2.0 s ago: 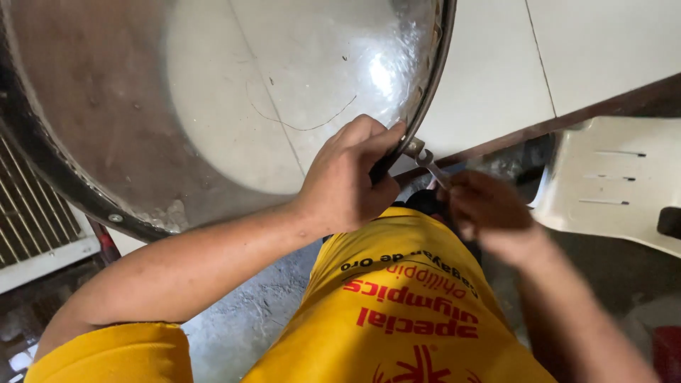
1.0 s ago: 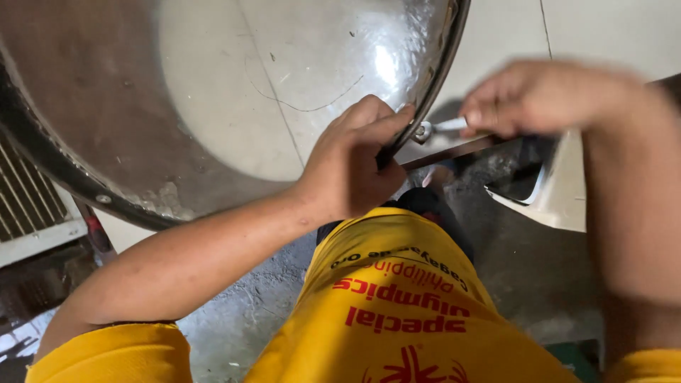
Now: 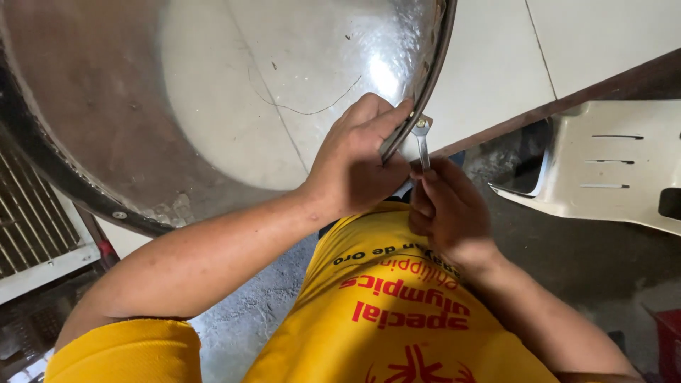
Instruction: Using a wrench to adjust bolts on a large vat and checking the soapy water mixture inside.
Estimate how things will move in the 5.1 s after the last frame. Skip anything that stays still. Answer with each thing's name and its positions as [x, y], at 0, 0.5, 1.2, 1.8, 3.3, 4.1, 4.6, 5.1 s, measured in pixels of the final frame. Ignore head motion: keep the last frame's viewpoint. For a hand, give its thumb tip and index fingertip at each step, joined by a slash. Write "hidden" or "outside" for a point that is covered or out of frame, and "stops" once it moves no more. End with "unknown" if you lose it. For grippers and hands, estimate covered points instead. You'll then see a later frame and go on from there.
silver open-end wrench: [424, 152] [444, 139] [464, 138] [428, 158] [449, 107] [420, 155] [443, 133] [462, 106]
left hand: [405, 162]/[429, 115] [388, 157]/[416, 105] [394, 158]/[414, 104] [394, 156]/[412, 106] [391, 158]/[404, 104] [396, 159]/[407, 106] [392, 161]/[405, 110] [396, 156]/[406, 106]
right hand: [429, 169]/[414, 179] [457, 152]/[448, 159] [469, 153]/[471, 156] [439, 173]/[432, 175] [470, 95]/[468, 113] [426, 175]/[409, 166] [465, 139]/[454, 151] [487, 112]/[486, 127]

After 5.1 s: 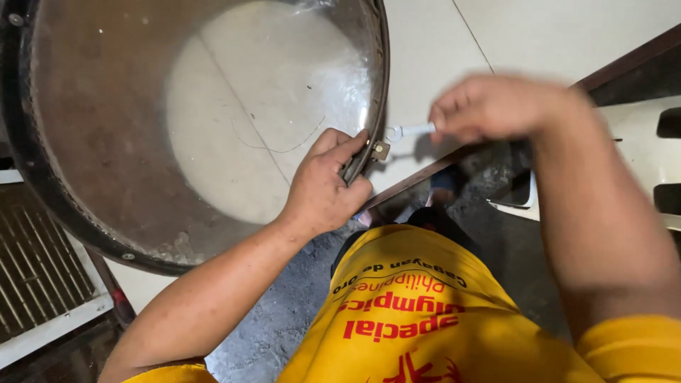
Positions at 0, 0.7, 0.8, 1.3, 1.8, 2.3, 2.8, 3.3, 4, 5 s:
silver open-end wrench: [418, 130] [392, 177] [389, 174] [405, 141] [414, 156] [394, 177] [401, 163] [404, 118] [410, 171] [414, 148]
right hand: [439, 133]/[442, 146] [399, 189]/[386, 189] [393, 190]/[380, 189] [419, 136]/[418, 145] [430, 164]/[429, 177] [404, 188]/[394, 190] [411, 180]/[403, 179] [410, 102]/[416, 91] [430, 188]/[429, 179] [442, 148]/[442, 150]

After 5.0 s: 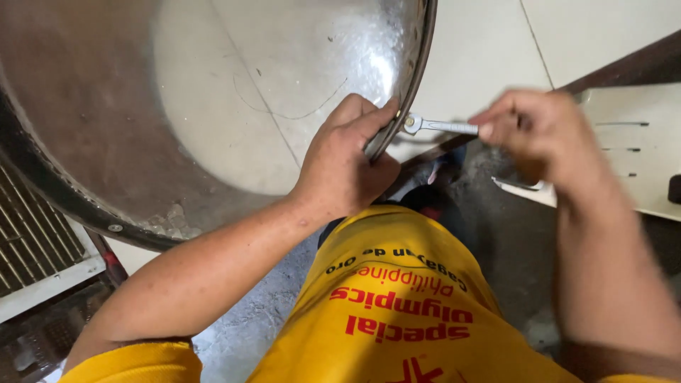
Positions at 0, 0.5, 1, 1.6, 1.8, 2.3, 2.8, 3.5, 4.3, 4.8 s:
silver open-end wrench: [447, 127] [463, 59] [441, 159] [418, 166] [414, 163] [451, 108] [475, 98] [429, 159] [441, 71] [468, 139]
left hand: [378, 159]/[402, 104] [379, 155]/[399, 107] [387, 161]/[398, 107] [391, 156]/[405, 110] [393, 165]/[413, 125] [388, 154]/[403, 102] [384, 154]/[405, 114] [383, 161]/[409, 112] [382, 156]/[410, 119] [386, 162]/[402, 105]
right hand: [480, 129]/[480, 131] [501, 31]/[483, 32] [466, 188]/[456, 166] [422, 204]/[421, 189] [413, 205]/[406, 183] [485, 98]/[473, 95] [516, 93]/[504, 83] [448, 193]/[436, 186] [458, 56]/[439, 40] [496, 145]/[486, 138]

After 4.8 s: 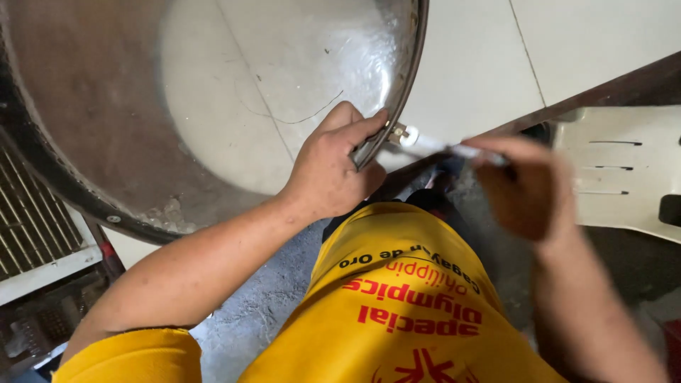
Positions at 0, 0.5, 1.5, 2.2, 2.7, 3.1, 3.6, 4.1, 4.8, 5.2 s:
silver open-end wrench: [452, 149] [411, 164] [467, 107] [427, 165] [410, 159] [440, 111] [454, 100] [427, 157] [415, 155] [426, 106]
right hand: [479, 156]/[470, 148] [422, 193]/[404, 186] [500, 108]/[494, 100] [445, 191]/[437, 195] [421, 188]/[412, 188] [475, 86]/[470, 100] [498, 93]/[486, 93] [453, 178]/[446, 169] [431, 182]/[420, 177] [444, 86]/[442, 82]

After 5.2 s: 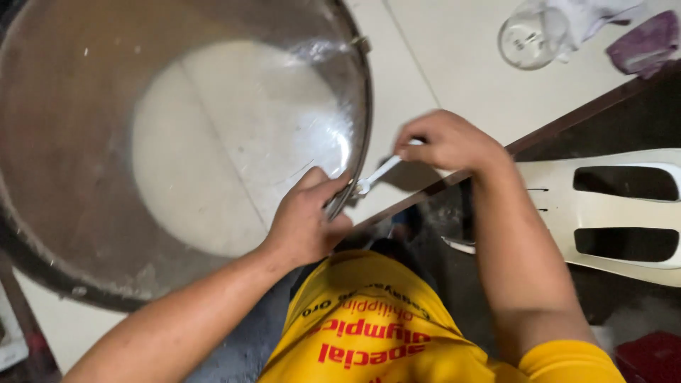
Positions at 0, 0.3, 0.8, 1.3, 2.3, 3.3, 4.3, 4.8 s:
silver open-end wrench: [384, 168] [393, 147] [389, 209] [378, 214] [400, 194] [379, 211] [377, 156] [399, 211]
left hand: [343, 216]/[350, 180] [344, 216]/[350, 179] [341, 210]/[354, 177] [339, 213]/[353, 175] [345, 214]/[354, 178] [345, 212]/[359, 179] [341, 216]/[366, 186] [343, 214]/[348, 177]
right hand: [397, 153]/[394, 150] [404, 135]/[400, 131] [411, 225]/[405, 218] [393, 235]/[382, 234] [420, 194]/[417, 190] [397, 232]/[385, 229] [387, 136]/[383, 140] [408, 221]/[399, 201]

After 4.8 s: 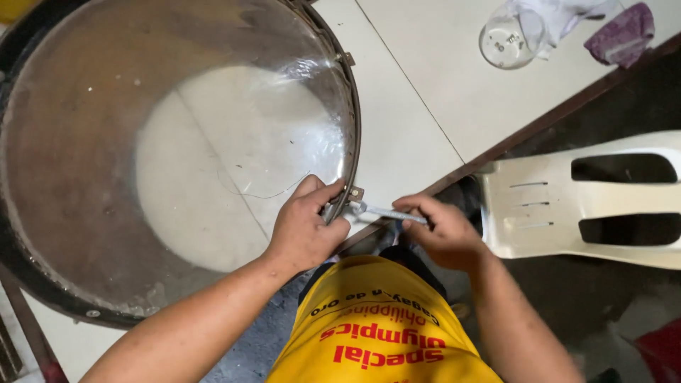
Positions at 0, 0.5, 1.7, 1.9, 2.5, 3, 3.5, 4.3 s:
silver open-end wrench: [394, 214] [379, 212] [375, 162] [398, 193] [374, 208] [379, 187] [395, 180] [368, 206]
right hand: [403, 224]/[393, 205] [397, 238]/[390, 216] [391, 148]/[375, 154] [426, 183]/[409, 181] [397, 233]/[381, 209] [412, 195]/[387, 182] [418, 173]/[400, 171] [382, 234]/[371, 209]

